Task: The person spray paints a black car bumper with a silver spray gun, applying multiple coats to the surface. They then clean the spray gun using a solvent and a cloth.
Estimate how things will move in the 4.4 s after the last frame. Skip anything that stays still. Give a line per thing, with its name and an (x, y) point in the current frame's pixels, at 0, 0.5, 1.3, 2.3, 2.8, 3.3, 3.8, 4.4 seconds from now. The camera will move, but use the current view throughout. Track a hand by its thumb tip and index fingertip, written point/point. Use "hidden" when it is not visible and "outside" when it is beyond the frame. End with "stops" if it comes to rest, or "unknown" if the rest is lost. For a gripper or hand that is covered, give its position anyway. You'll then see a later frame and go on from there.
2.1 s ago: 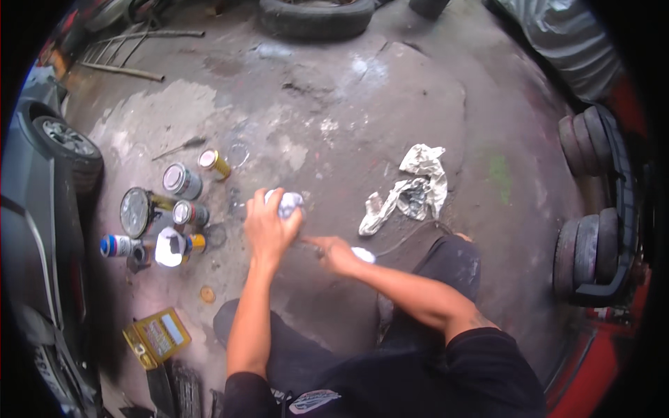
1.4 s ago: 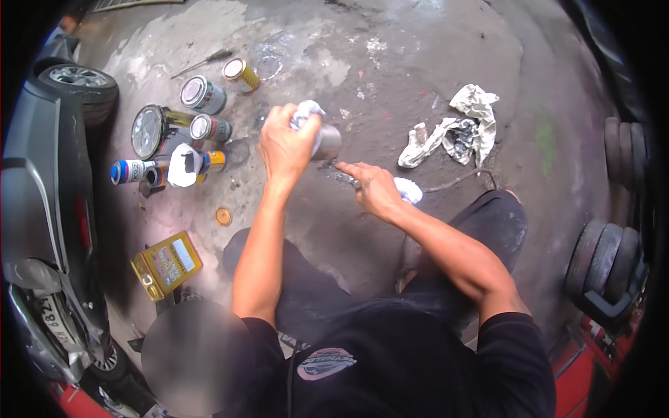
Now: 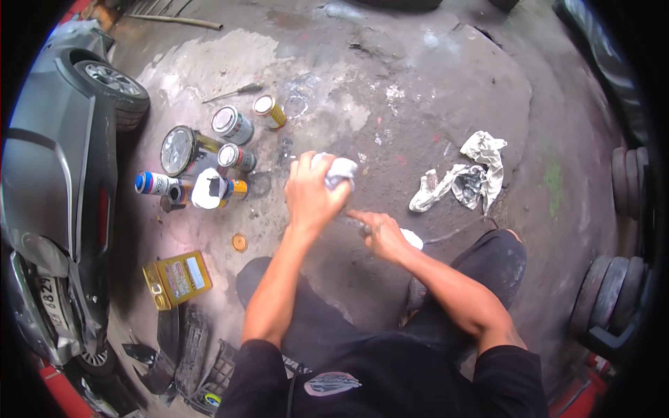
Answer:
silver spray gun: (345, 204) (347, 195) (338, 184) (343, 193) (339, 192) (341, 188) (347, 176) (382, 158)
white wiping cloth: (339, 170) (327, 151) (319, 144) (341, 165) (336, 167) (331, 161) (313, 178) (331, 177)
left hand: (345, 180)/(338, 157) (336, 166)/(333, 157) (299, 149)/(320, 146) (341, 183)/(336, 155) (329, 182)/(327, 155) (330, 176)/(326, 154) (321, 172)/(330, 165) (303, 158)/(332, 159)
right hand: (370, 233)/(350, 206) (380, 230)/(361, 208) (384, 222)/(360, 199) (363, 236)/(346, 208) (355, 236)/(338, 209) (360, 233)/(343, 208) (378, 226)/(356, 203) (395, 206)/(382, 178)

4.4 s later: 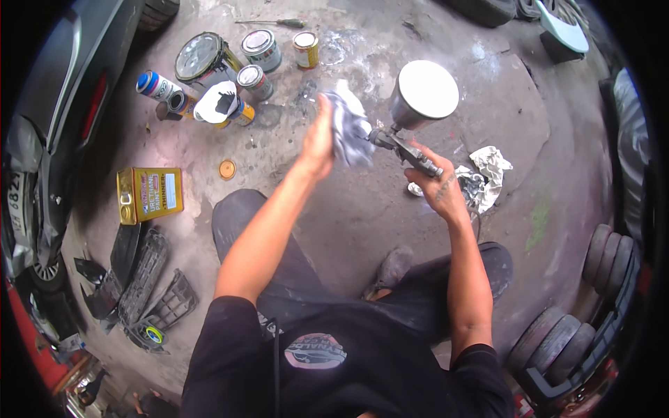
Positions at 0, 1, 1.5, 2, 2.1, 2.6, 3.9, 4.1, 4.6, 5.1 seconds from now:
silver spray gun: (408, 127) (431, 119) (428, 119) (398, 127) (388, 129) (386, 135) stops
white wiping cloth: (350, 127) (378, 144) (374, 141) (353, 130) (352, 133) (355, 138) (357, 133) stops
left hand: (330, 99)/(356, 111) (363, 101)/(388, 113) (365, 109)/(383, 119) (355, 113)/(353, 118) (356, 120)/(355, 126) (357, 134)/(354, 138) stops
right hand: (405, 176)/(400, 145) (417, 176)/(411, 151) (416, 174)/(409, 147) (387, 169)/(387, 150) (381, 171)/(381, 150) (371, 175)/(372, 165) (373, 172)/(375, 163) (372, 173)/(374, 163) (372, 173)/(374, 166) (374, 172)/(378, 169)

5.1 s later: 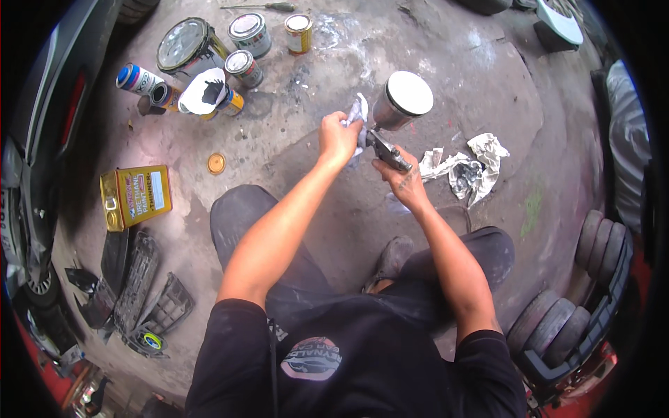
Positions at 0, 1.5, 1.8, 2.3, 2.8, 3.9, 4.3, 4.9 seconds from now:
silver spray gun: (389, 124) (336, 130) (338, 156) (363, 178) (348, 138) (340, 129) (345, 128) (392, 128)
white wiping cloth: (358, 121) (355, 150) (316, 145) (300, 148) (345, 155) (359, 151) (364, 153) (354, 126)
left hand: (360, 122)/(351, 124) (321, 122)/(323, 106) (304, 134)/(305, 119) (298, 142)/(302, 129) (307, 139)/(312, 130) (314, 119)/(318, 110) (333, 124)/(333, 113) (356, 118)/(351, 119)
right hand: (376, 164)/(380, 159) (360, 191)/(369, 166) (379, 218)/(385, 202) (385, 234)/(391, 217) (376, 210)/(388, 192) (361, 197)/(371, 165) (363, 198)/(370, 168) (372, 174)/(382, 163)

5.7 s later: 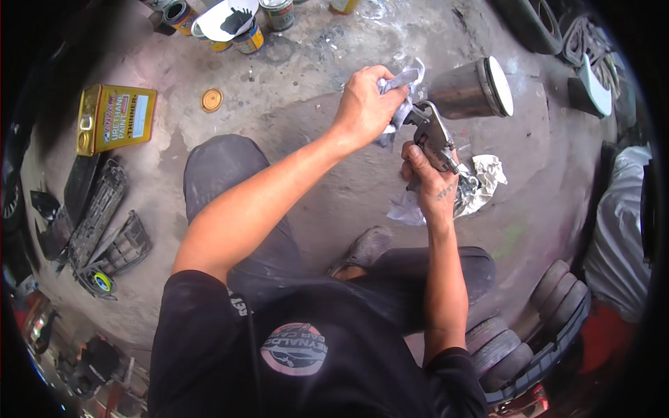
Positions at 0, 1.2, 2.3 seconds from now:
silver spray gun: (441, 110) (449, 114) (372, 128)
white wiping cloth: (402, 94) (414, 98) (362, 64)
left hand: (405, 89)/(395, 91) (404, 90)/(399, 91) (359, 42)/(358, 37)
right hand: (411, 146)/(417, 139) (412, 153)/(415, 136) (368, 166)/(370, 154)

